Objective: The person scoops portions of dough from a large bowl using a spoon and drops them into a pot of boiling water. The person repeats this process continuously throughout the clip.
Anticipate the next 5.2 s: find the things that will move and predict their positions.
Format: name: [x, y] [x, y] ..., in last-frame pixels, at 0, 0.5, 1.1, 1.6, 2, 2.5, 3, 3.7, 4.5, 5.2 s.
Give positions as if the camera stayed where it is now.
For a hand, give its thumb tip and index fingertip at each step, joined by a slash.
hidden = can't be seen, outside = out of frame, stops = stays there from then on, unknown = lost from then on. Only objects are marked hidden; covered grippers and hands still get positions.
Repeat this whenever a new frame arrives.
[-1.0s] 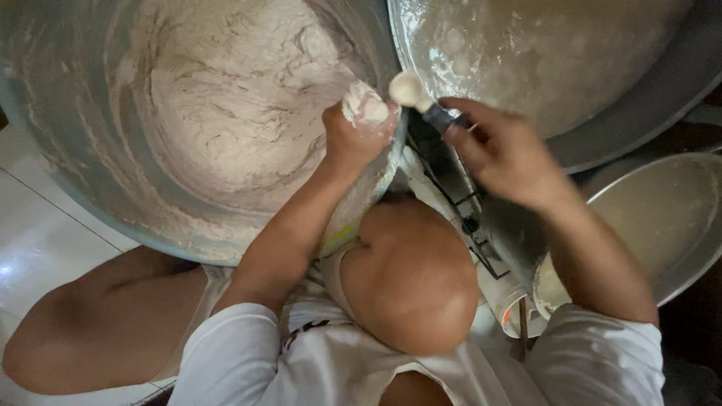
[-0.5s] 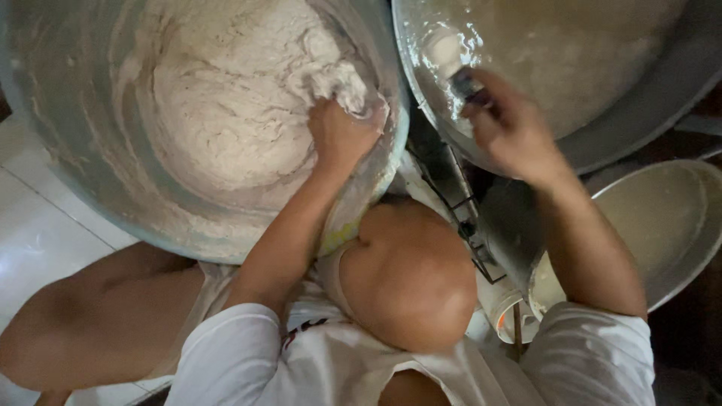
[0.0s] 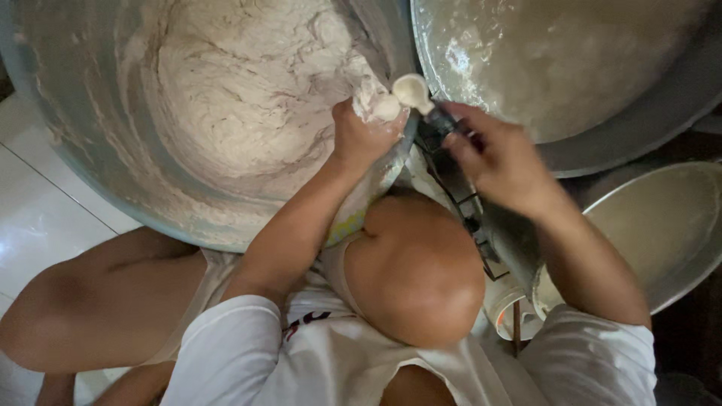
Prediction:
white scoop spoon with black handle: [430, 109] [431, 89] outside [442, 101] [423, 102] [492, 47] [429, 90] [434, 92] outside [434, 80]
handful of sticky dough: [373, 101] [260, 93] [367, 104] [371, 83] [361, 66] [367, 84] [360, 63] [373, 83] [333, 10] [374, 71]
left hand: [406, 103]/[393, 102] [290, 101]/[260, 97] [387, 122]/[379, 111] [402, 91]/[387, 90] [398, 97]/[378, 81] [396, 80]/[383, 83] [395, 86]/[375, 76] [404, 88]/[391, 84] [344, 18]/outside [403, 75]/[388, 72]
right hand: [456, 139]/[454, 106] [461, 111]/[445, 92] [525, 25]/[541, 2] [476, 131]/[464, 106] [451, 128]/[437, 105] [500, 86]/[498, 55] [457, 117]/[445, 86] [453, 125]/[450, 90] [496, 7]/outside [464, 111]/[458, 84]

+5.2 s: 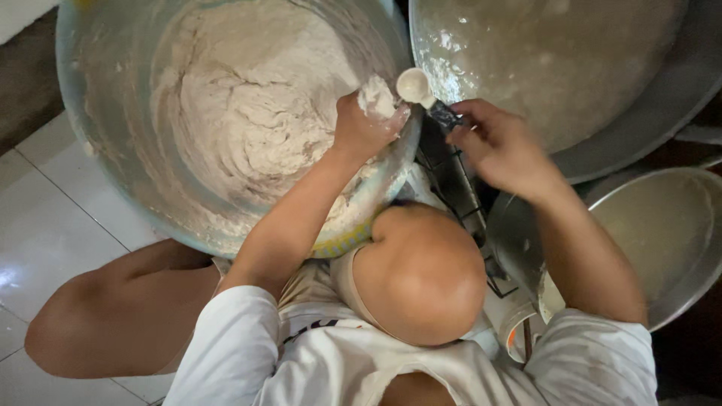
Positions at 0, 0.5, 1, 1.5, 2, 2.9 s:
white scoop spoon with black handle: [433, 104] [443, 86] [438, 105] [434, 93] [469, 76] [465, 34]
handful of sticky dough: [378, 98] [355, 87] [379, 106] [363, 98] [374, 109] [342, 115]
left hand: [405, 101]/[391, 99] [393, 103]/[371, 89] [404, 102]/[395, 105] [393, 105]/[376, 100] [399, 103]/[391, 103] [367, 117]/[355, 108]
right hand: [461, 130]/[455, 107] [462, 116]/[454, 88] [463, 130]/[461, 100] [459, 123]/[447, 97] [491, 112]/[477, 81] [473, 62]/[478, 33]

